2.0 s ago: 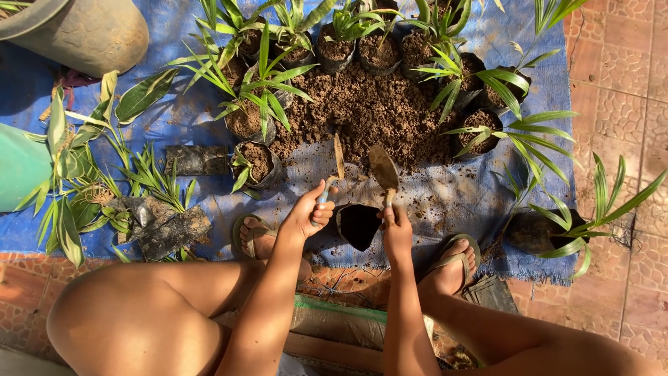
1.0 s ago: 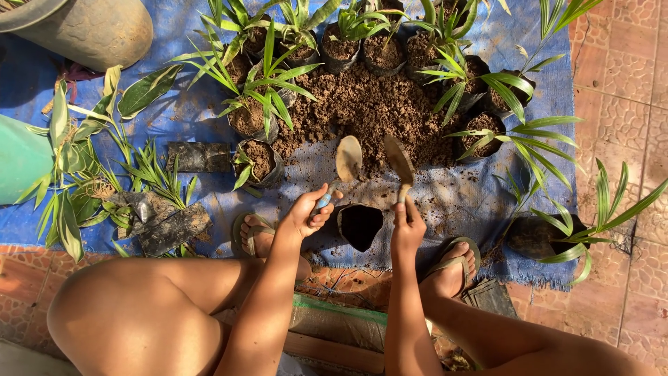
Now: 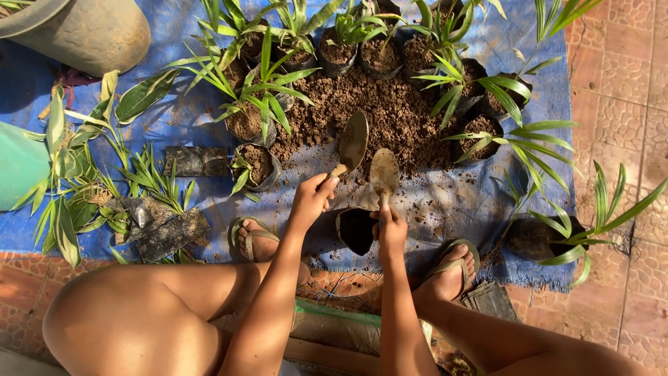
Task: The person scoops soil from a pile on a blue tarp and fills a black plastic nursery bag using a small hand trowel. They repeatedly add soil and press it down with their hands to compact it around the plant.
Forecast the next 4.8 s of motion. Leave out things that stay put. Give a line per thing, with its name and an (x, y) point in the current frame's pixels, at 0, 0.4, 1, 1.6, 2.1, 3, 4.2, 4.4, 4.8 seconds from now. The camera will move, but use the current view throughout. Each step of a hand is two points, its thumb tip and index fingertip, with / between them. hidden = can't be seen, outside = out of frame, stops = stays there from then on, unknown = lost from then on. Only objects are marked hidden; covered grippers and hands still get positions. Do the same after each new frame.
metal hand trowel with blue handle: (345, 157) (360, 182) (362, 186) (365, 185) (340, 169) (347, 192) (319, 176) (321, 179) (316, 173)
metal hand trowel with blue handle: (385, 183) (383, 171) (375, 181) (384, 198) (382, 194) (375, 183) (390, 186) (399, 177) (397, 185)
left hand: (338, 177)/(337, 187) (344, 204)/(338, 199) (350, 205)/(345, 195) (346, 198)/(341, 192) (330, 182)/(327, 188) (337, 197)/(337, 200) (311, 193)/(310, 200) (313, 197)/(313, 202) (305, 191)/(315, 195)
right hand: (387, 205)/(381, 203) (387, 201)/(384, 199) (381, 207)/(382, 205) (392, 223)/(393, 204) (388, 224)/(397, 208) (371, 211)/(383, 199) (391, 203)/(394, 203) (401, 195)/(404, 195) (403, 202)/(403, 201)

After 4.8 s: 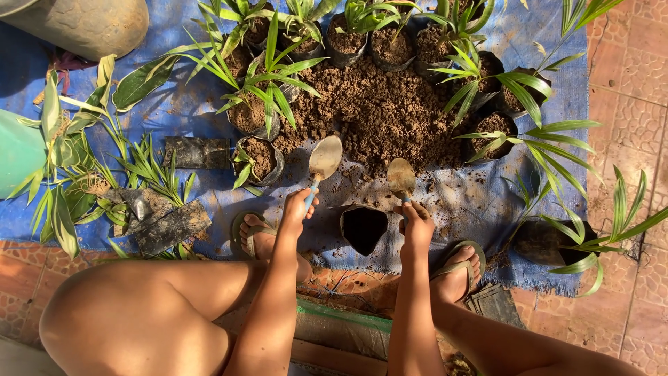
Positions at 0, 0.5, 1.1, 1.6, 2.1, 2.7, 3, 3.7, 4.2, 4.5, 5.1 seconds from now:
metal hand trowel with blue handle: (403, 186) (383, 179) (349, 213) (358, 240) (357, 234) (362, 234) (358, 227) (354, 226) (356, 225) (355, 227) (354, 231)
left hand: (308, 189)/(317, 193) (367, 189)/(372, 203) (336, 225)/(332, 220) (349, 260)/(345, 261) (347, 242)/(347, 250) (357, 240)/(353, 254) (350, 231)/(348, 242) (344, 249)/(344, 251) (342, 238)/(340, 241) (341, 231)/(339, 231) (342, 226)/(341, 226)
right hand: (409, 204)/(408, 202) (394, 203)/(387, 197) (370, 234)/(387, 236) (369, 252)/(369, 258) (371, 251)/(368, 258) (367, 252)/(366, 260) (365, 251)/(366, 259) (375, 242)/(376, 232) (382, 243)/(383, 230) (382, 248)/(383, 233) (377, 243)/(382, 244)

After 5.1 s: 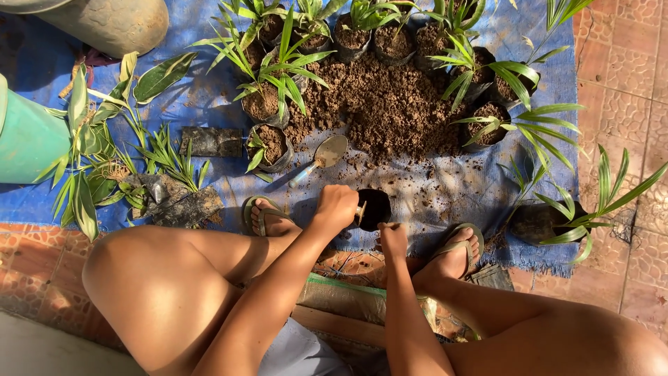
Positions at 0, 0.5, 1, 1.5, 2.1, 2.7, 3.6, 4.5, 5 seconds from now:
left hand: (347, 206)/(346, 206) (362, 212)/(358, 218) (359, 217)/(354, 224) (359, 212)/(354, 219) (354, 212)/(351, 213) (356, 215)/(356, 211) (348, 215)/(349, 218) (344, 209)/(345, 210) (345, 212)/(344, 217)
right hand: (380, 225)/(385, 227) (375, 228)/(375, 231) (374, 230)/(374, 236) (377, 222)/(376, 237) (376, 229)/(379, 200) (371, 219)/(372, 213) (371, 218)/(375, 217) (378, 219)/(374, 215) (384, 217)/(391, 220)

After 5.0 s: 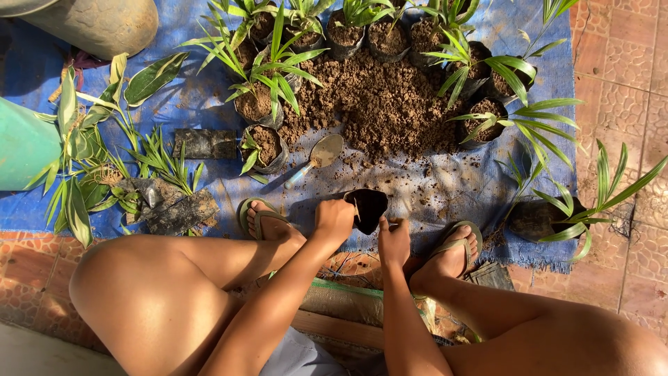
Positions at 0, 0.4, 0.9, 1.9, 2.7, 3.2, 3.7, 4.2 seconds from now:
metal hand trowel with blue handle: (354, 210) (357, 209) (369, 202) hidden (365, 206) (368, 208) (362, 206) (358, 206)
left hand: (341, 215)/(341, 219) (347, 215)/(345, 223) (357, 217)/(355, 216) (369, 206)/(365, 210) (354, 214)/(350, 213) (357, 215)/(358, 211) (349, 218)/(346, 221) (346, 210)/(341, 212)
right hand: (382, 217)/(389, 221) (386, 220)/(388, 221) (392, 219)/(388, 224) (372, 229)/(368, 237) (376, 222)/(376, 212) (388, 214)/(388, 204) (387, 218)/(378, 206) (392, 227)/(386, 222)

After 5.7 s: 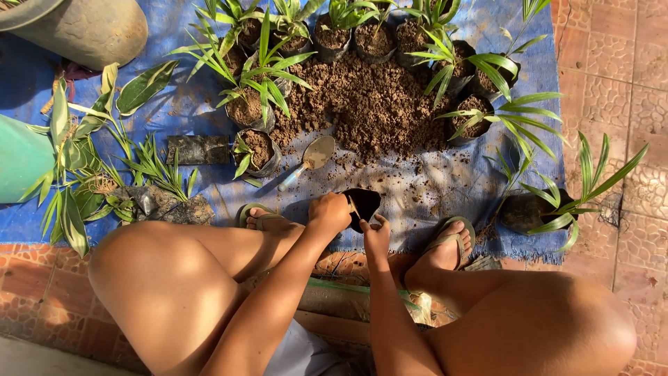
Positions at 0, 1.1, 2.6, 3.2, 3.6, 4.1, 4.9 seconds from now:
metal hand trowel with blue handle: (352, 208) (348, 198) (352, 206) (352, 199) (354, 194) (350, 198) (351, 202)
right hand: (359, 219)/(375, 216) (382, 215)/(367, 222) (355, 216)/(361, 224) (361, 222)/(362, 207) (360, 223)/(371, 208) (364, 221)/(373, 209) (367, 226)/(361, 222)

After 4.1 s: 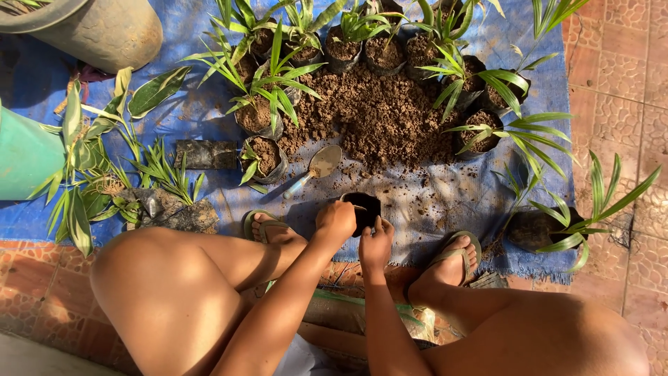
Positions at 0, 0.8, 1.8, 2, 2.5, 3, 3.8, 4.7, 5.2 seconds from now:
metal hand trowel with blue handle: (355, 207) (356, 211) (358, 208) (350, 209) (333, 188) (343, 185) (345, 171) (349, 202) (349, 213)
left hand: (346, 221)/(344, 222) (344, 225)/(343, 225) (346, 219)/(345, 224) (344, 218)/(341, 220) (325, 195)/(322, 205) (334, 187)/(331, 196) (337, 177)/(336, 176) (349, 219)/(345, 218) (346, 227)/(341, 233)
right hand: (368, 230)/(377, 218) (370, 235)/(365, 231) (359, 225)/(356, 238) (361, 226)/(356, 235) (382, 217)/(370, 221) (388, 216)/(378, 220) (389, 218)/(387, 222) (354, 225)/(374, 228) (362, 232)/(365, 237)

